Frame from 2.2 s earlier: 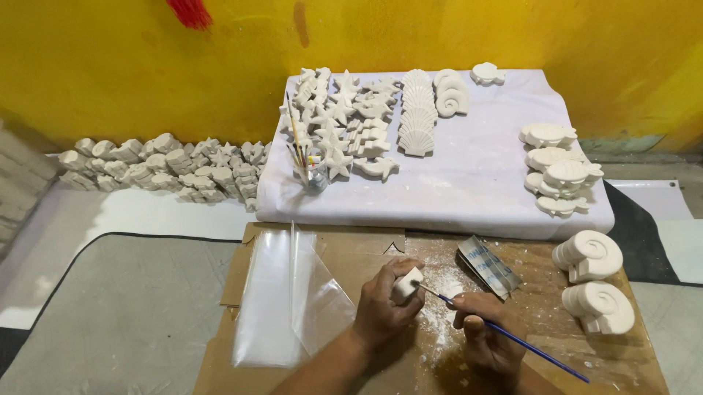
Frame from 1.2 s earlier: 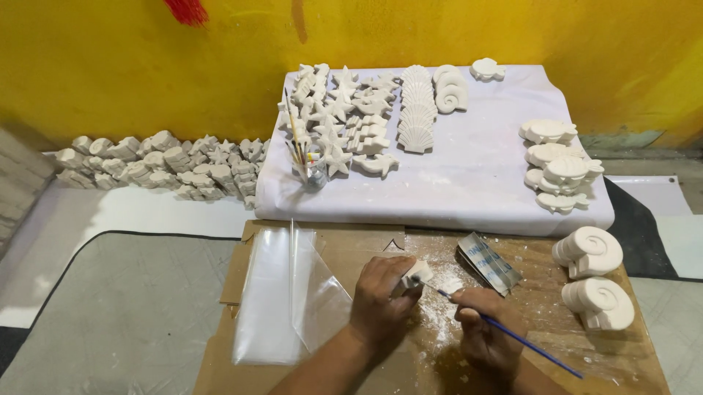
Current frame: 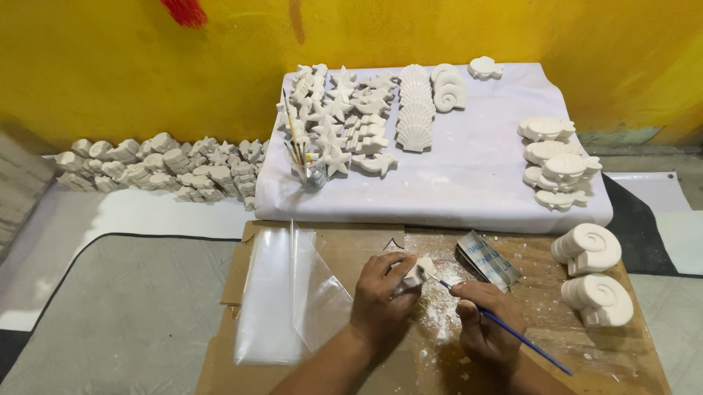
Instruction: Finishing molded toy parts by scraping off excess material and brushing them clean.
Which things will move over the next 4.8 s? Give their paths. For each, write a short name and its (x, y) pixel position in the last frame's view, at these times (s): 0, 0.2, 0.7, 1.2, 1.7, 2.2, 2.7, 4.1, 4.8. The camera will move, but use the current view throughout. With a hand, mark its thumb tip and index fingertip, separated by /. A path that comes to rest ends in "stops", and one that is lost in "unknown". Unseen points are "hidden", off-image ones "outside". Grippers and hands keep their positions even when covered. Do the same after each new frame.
blue-handled paintbrush: (498, 321) (505, 308) (507, 310) (499, 312) (484, 322) (485, 323) (489, 310) (454, 279) (458, 289)
white ribbed plaster fish: (415, 274) (416, 273) (417, 273) (415, 275) (416, 276) (414, 274) (409, 258) (426, 264) (448, 272)
left hand: (415, 279)/(414, 260) (414, 278)/(414, 262) (414, 281)/(415, 258) (420, 280)/(413, 263) (419, 284)/(416, 262) (424, 284)/(414, 259) (413, 264)/(415, 253) (417, 272)/(410, 253) (432, 286)/(422, 269)
right hand: (466, 306)/(460, 295) (473, 298)/(462, 292) (476, 299)/(463, 292) (467, 303)/(456, 296) (454, 312)/(443, 300) (450, 314)/(439, 306) (461, 295)/(453, 285) (413, 302)/(440, 254) (435, 291)/(446, 256)

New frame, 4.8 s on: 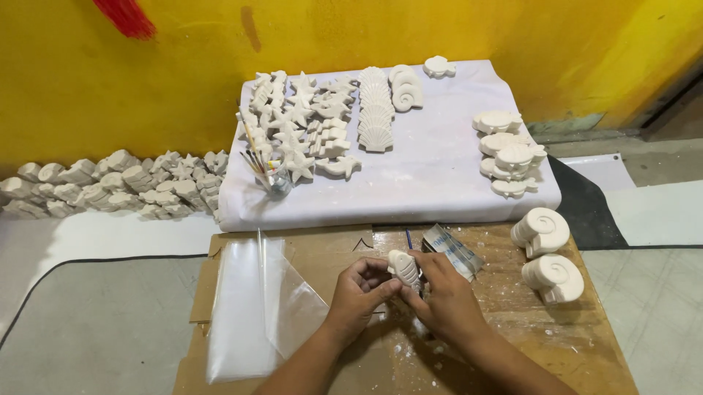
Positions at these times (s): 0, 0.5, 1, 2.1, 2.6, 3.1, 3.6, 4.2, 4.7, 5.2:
white ribbed plaster fish: (404, 270) (487, 191) (508, 120) (477, 128) stops
white plaster fish with rounded tail: (439, 67) (439, 67) (439, 67) (439, 67) (439, 67) (435, 100) (345, 134) (357, 257) (342, 248) (331, 249)
left hand: (397, 284)/(387, 268) (399, 289)/(393, 269) (400, 287)/(395, 269) (395, 294)/(393, 282) (393, 323)/(393, 315) (394, 323)/(394, 317) (371, 285)/(380, 282) (365, 271)/(365, 251) (370, 281)/(355, 243) (367, 278)/(357, 245)
right hand: (401, 289)/(409, 253) (483, 214)/(486, 179) (516, 140)/(511, 111) (435, 130)/(434, 116) (448, 126)/(456, 106) (441, 129)/(458, 123) (377, 161)/(400, 147) (388, 287)/(391, 243) (400, 282)/(411, 287) (400, 278)/(410, 280)

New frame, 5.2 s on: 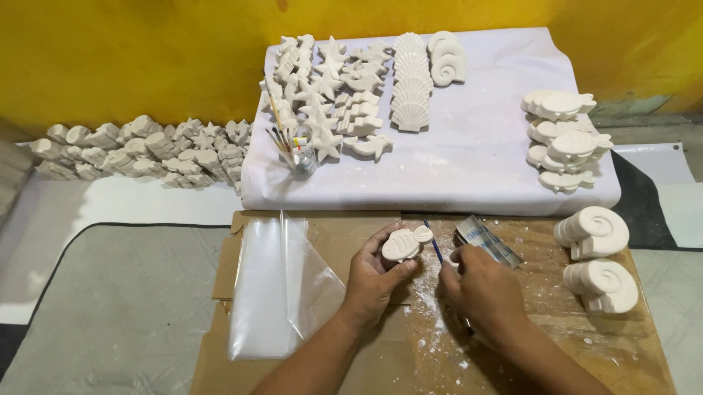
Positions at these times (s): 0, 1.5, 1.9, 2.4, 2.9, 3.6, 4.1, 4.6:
white plaster fish with rounded tail: (405, 244) (405, 248) (408, 250) (404, 253) (396, 257) (396, 261) (395, 266) (398, 269)
folded dark sandpaper: (485, 244) (474, 243) (459, 246) (447, 264) (420, 259) (401, 286) (415, 265) (424, 260)
left hand: (416, 266)/(404, 228) (373, 235)/(401, 233) (387, 246)/(407, 232) (381, 240)/(404, 234) (373, 236)/(398, 231) (380, 237)/(401, 235) stops
right hand: (445, 265)/(455, 268) (474, 243)/(466, 244) (455, 256)/(451, 232) (437, 267)/(431, 246) (410, 278)/(403, 249) (403, 303)/(385, 280) (410, 285)/(405, 254) (414, 276)/(412, 249)

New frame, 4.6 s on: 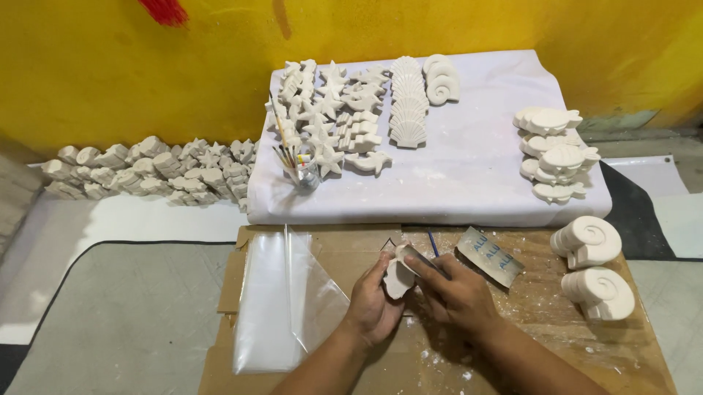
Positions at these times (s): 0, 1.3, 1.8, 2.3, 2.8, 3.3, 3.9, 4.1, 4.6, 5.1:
folded dark sandpaper: (422, 263) (428, 275) (421, 282) (418, 286) (417, 284) (426, 268) (416, 280) (424, 267) (428, 264) (425, 276)
left hand: (385, 253)/(405, 246) (391, 254)/(408, 250) (391, 255)/(408, 254) (391, 256)/(406, 258) (392, 255)/(404, 259) (394, 256)/(404, 264) (393, 257)/(413, 257) (396, 257)/(408, 265) (394, 257)/(408, 263) (392, 257)/(405, 259)
right hand: (416, 288)/(413, 260) (430, 291)/(415, 274) (422, 299)/(409, 282) (416, 308)/(404, 287) (410, 311)/(403, 285) (426, 285)/(416, 267) (411, 308)/(404, 280) (424, 287)/(413, 266) (429, 284)/(418, 262) (426, 290)/(414, 274)

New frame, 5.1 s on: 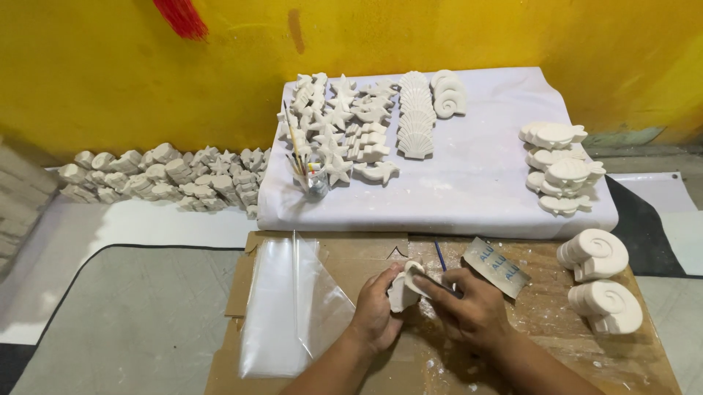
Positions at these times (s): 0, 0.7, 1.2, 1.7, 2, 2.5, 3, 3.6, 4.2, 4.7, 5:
folded dark sandpaper: (432, 284) (432, 276) (432, 276) (431, 274) (431, 277) (430, 276) (429, 277) (429, 277) (430, 271) (449, 273) (430, 271)
left hand: (399, 266)/(411, 268) (400, 265)/(416, 263) (396, 264)/(409, 268) (404, 269)/(418, 274) (403, 268)/(416, 275) (401, 264)/(410, 270) (402, 265)/(411, 274) (403, 265)/(412, 276) (406, 268)/(420, 274) (391, 263)/(412, 254) (393, 263)/(413, 248)
right hand: (432, 299)/(421, 282) (438, 292)/(423, 274) (434, 292)/(422, 273) (435, 293)/(421, 271) (434, 294)/(420, 273) (432, 293)/(421, 275) (431, 295)/(420, 277) (431, 294)/(420, 276) (436, 290)/(428, 269) (450, 281)/(440, 257) (432, 289)/(425, 266)

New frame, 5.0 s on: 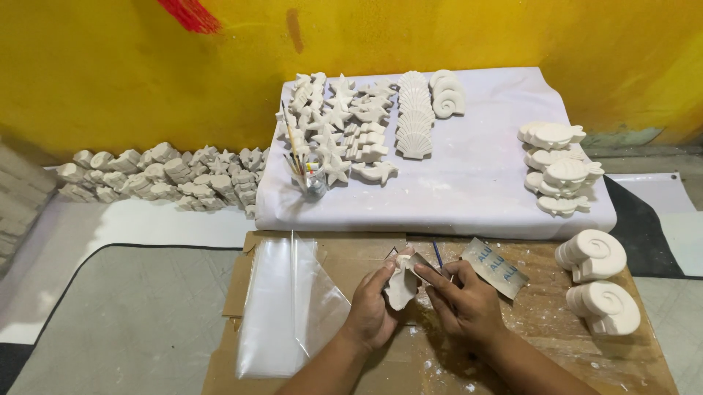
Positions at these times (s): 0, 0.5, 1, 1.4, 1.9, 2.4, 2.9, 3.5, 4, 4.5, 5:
white plaster fish with rounded tail: (401, 283) (410, 283) (409, 278) (414, 280) (419, 281) (422, 286) (426, 290) (430, 298) stops
left hand: (392, 263)/(412, 248) (403, 270)/(411, 251) (413, 276)/(411, 257) (415, 279)/(418, 261) (419, 282)/(420, 261) (424, 284)/(423, 265) (426, 288)/(426, 269) stops
right hand: (431, 289)/(423, 267) (429, 294)/(422, 270) (427, 298)/(421, 279) (432, 293)/(425, 271) (432, 292)/(424, 279) (438, 292)/(427, 283) (440, 290)/(429, 274) (448, 292)/(431, 272) (444, 298)/(432, 274) (450, 288)/(439, 263) (447, 289)/(435, 269)

